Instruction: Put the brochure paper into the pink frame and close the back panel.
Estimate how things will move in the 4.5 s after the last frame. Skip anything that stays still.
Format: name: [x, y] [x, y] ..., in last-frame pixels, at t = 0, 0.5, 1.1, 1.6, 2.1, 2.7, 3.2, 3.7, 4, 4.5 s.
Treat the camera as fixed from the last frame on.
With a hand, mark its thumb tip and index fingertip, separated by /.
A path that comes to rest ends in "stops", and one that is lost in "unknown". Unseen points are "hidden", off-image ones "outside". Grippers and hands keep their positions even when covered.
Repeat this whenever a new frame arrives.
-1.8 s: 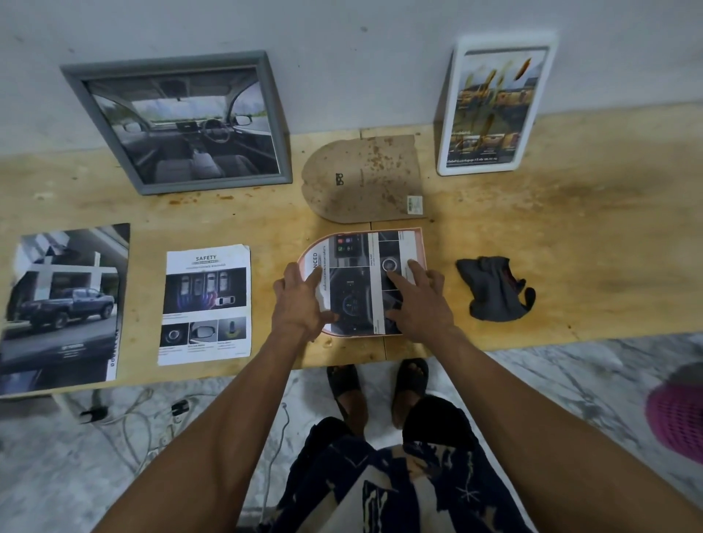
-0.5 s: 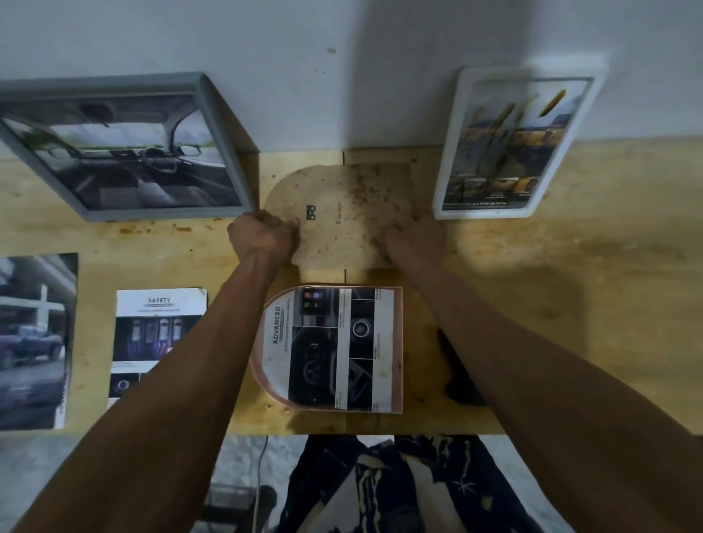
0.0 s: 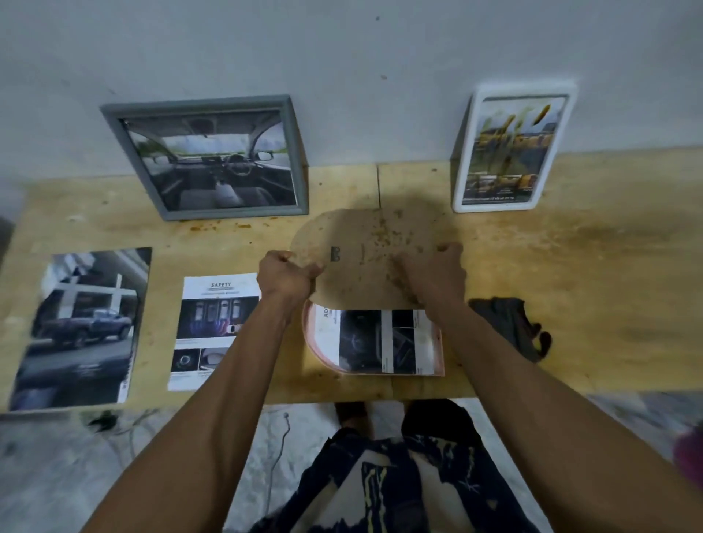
pink arched picture frame: [373, 339] [368, 325] [367, 318] stops
arched brown back panel: [373, 258] [398, 320] [413, 324] [390, 322] [372, 322] stops
left hand: [322, 263]/[292, 257] [321, 313]/[300, 306] [323, 330]/[303, 317] [310, 328]/[301, 316] [317, 320]/[304, 317] [364, 345]/[324, 298] [365, 346]/[327, 302] [364, 347]/[326, 301] [347, 331]/[310, 307] [320, 321]/[300, 317]
right hand: [400, 252]/[437, 246] [432, 314]/[479, 291] [438, 319]/[484, 299] [413, 317]/[459, 307] [397, 317]/[439, 309] [395, 327]/[417, 292] [412, 353]/[419, 308] [416, 354]/[420, 326] [400, 349]/[402, 323] [391, 359]/[400, 315]

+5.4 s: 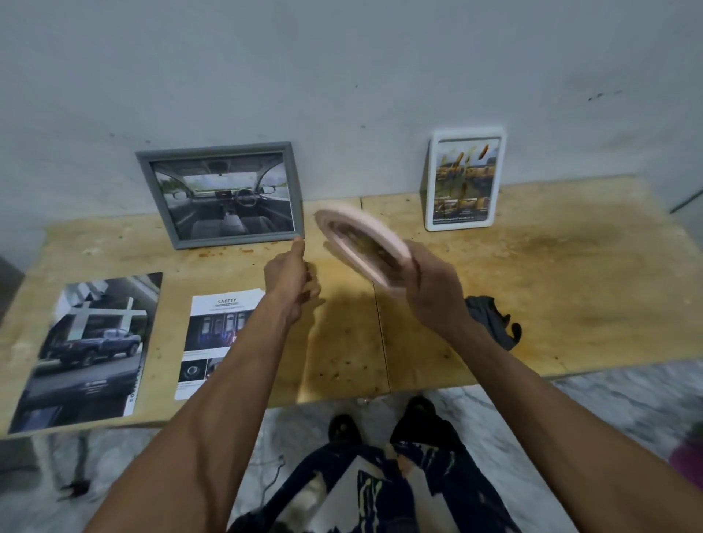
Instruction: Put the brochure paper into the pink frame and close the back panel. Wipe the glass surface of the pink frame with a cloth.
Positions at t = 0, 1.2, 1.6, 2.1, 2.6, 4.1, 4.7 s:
pink arched picture frame: [365, 247] [386, 315] stops
arch-cut car brochure paper: [362, 251] [385, 314] stops
black cloth: [492, 322] [492, 322] [492, 322] [482, 316] [461, 302] [390, 278] [375, 315]
left hand: [300, 239]/[311, 254] [356, 333]/[344, 319] [358, 333]/[347, 318] [357, 334]/[345, 315] [357, 319]/[346, 325] [343, 312]/[333, 294] [341, 312]/[332, 294]
right hand: [408, 254]/[400, 244] [430, 318]/[430, 307] [426, 319]/[424, 312] [458, 318]/[462, 300] [466, 289]/[465, 291] [379, 294]/[377, 278] [368, 327]/[362, 327]

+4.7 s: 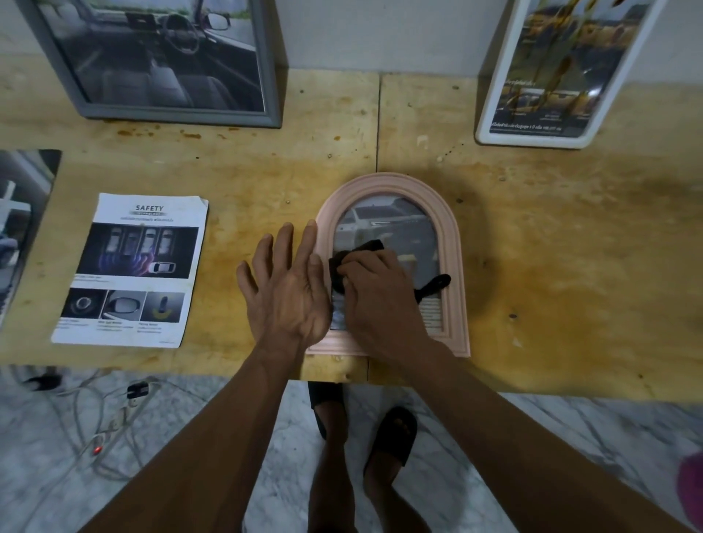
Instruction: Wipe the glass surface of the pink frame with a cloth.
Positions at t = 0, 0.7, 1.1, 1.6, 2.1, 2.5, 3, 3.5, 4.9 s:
black cloth: [368, 264] [424, 274] [426, 203] [389, 247] [395, 318] [402, 205] [416, 265] [414, 332] [366, 247]
right hand: [351, 283]/[343, 282] [442, 257]/[428, 249] [391, 243]/[396, 193] [373, 277]/[359, 254] [391, 307]/[387, 313] [389, 226]/[377, 199] [403, 290]/[391, 267] [421, 324]/[413, 328] [341, 266]/[333, 236]

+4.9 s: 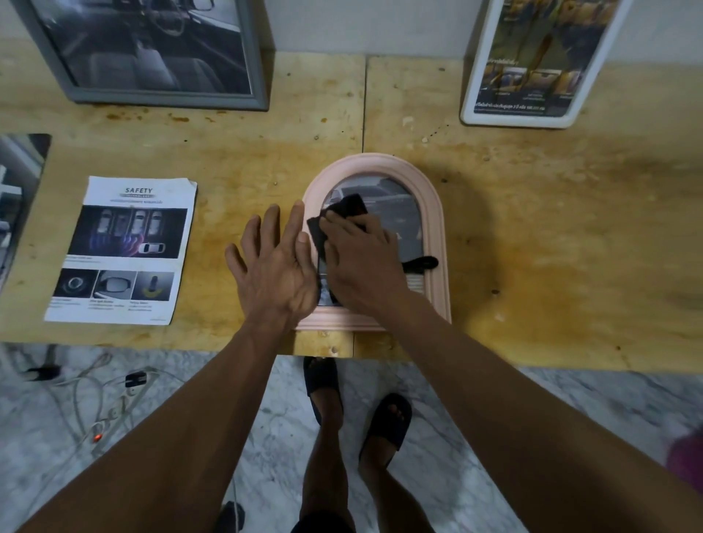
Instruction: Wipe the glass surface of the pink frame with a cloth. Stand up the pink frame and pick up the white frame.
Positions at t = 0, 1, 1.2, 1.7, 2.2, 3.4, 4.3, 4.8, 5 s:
pink arched picture frame: [371, 243] [371, 243] [371, 243] [371, 243] [371, 243] [377, 237] [370, 12] outside outside
arch-cut car brochure paper: [373, 233] [373, 233] [373, 233] [373, 233] [373, 233] [378, 233] [370, 9] outside outside
black cloth: [349, 223] [364, 287] [397, 288] [429, 297] [511, 260] [501, 290] stops
left hand: [299, 233]/[294, 203] [300, 234]/[294, 204] [299, 233]/[294, 204] [300, 234]/[294, 205] [304, 233]/[296, 204] [305, 221]/[286, 205] [288, 15]/outside [308, 1]/outside [310, 4]/outside
right hand: [326, 243]/[319, 214] [358, 310]/[355, 307] [395, 310]/[392, 306] [445, 313]/[438, 306] [492, 264]/[509, 238] [454, 243]/[465, 233] [453, 42]/[482, 23] [434, 16]/[444, 5] [430, 20]/[443, 12]

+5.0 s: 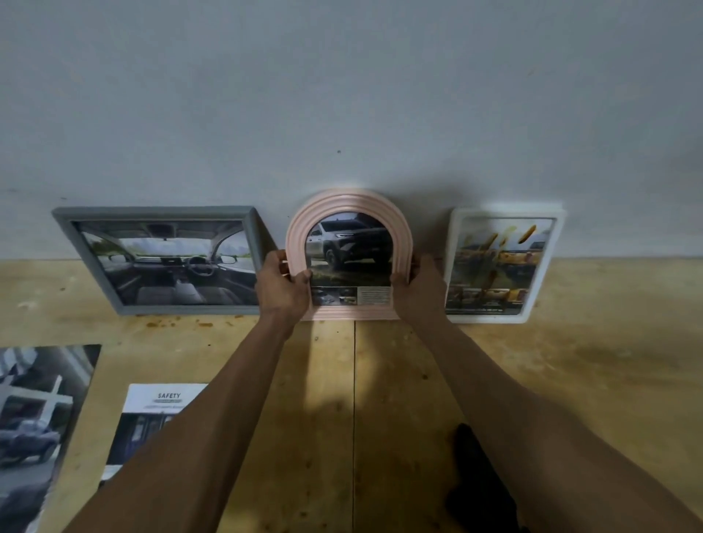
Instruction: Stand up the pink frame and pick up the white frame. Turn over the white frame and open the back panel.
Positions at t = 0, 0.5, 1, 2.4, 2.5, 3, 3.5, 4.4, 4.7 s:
white rectangular picture frame: [500, 265] [500, 265] [500, 265] [482, 265] [483, 266] [483, 309] [342, 412] [326, 484] [330, 475]
rectangular brown back panel with stand: hidden hidden hidden hidden hidden hidden hidden [319, 506] [327, 489]
left hand: [308, 270]/[293, 256] [309, 271]/[292, 255] [284, 344]/[262, 319] [454, 261]/[445, 253] [455, 258]/[448, 257] [435, 301]/[437, 304] [207, 422]/[240, 433] [245, 512]/[239, 516] [276, 505]/[267, 493]
right hand: [399, 274]/[409, 263] [396, 275]/[406, 263] [411, 341]/[424, 317] [557, 271]/[549, 261] [557, 269]/[544, 264] [573, 304]/[554, 300] [408, 494]/[395, 458] outside/[388, 503] [379, 521]/[397, 490]

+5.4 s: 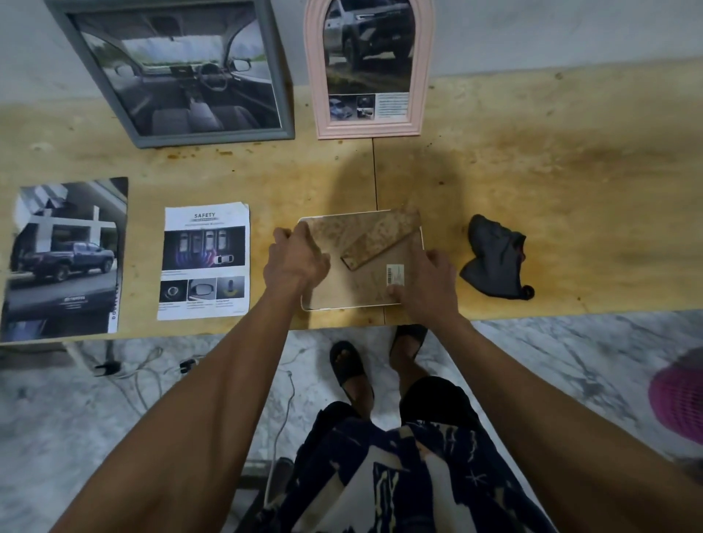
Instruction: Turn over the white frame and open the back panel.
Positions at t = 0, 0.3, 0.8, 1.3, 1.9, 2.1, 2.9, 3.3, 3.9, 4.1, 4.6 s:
rectangular brown back panel with stand: [361, 259] [362, 260] [361, 262] [362, 262] [340, 259] [334, 260] [446, 209] [524, 156] [517, 156] [516, 155] [523, 155]
left hand: [330, 254]/[310, 238] [325, 237]/[300, 225] [325, 233]/[311, 240] [340, 262]/[301, 259] [307, 263]/[292, 263] [301, 262]/[270, 248] [414, 235]/[376, 185] [487, 185]/[448, 146] [474, 188]/[453, 169] [466, 181]/[453, 168] [400, 198]/[378, 179]
right hand: [388, 288]/[414, 239] [390, 286]/[414, 240] [391, 290]/[412, 242] [394, 292]/[414, 242] [405, 289]/[408, 251] [404, 283]/[409, 250] [486, 222]/[510, 207] [546, 173]/[570, 168] [535, 176]/[558, 167] [533, 177]/[556, 168] [489, 186]/[497, 168]

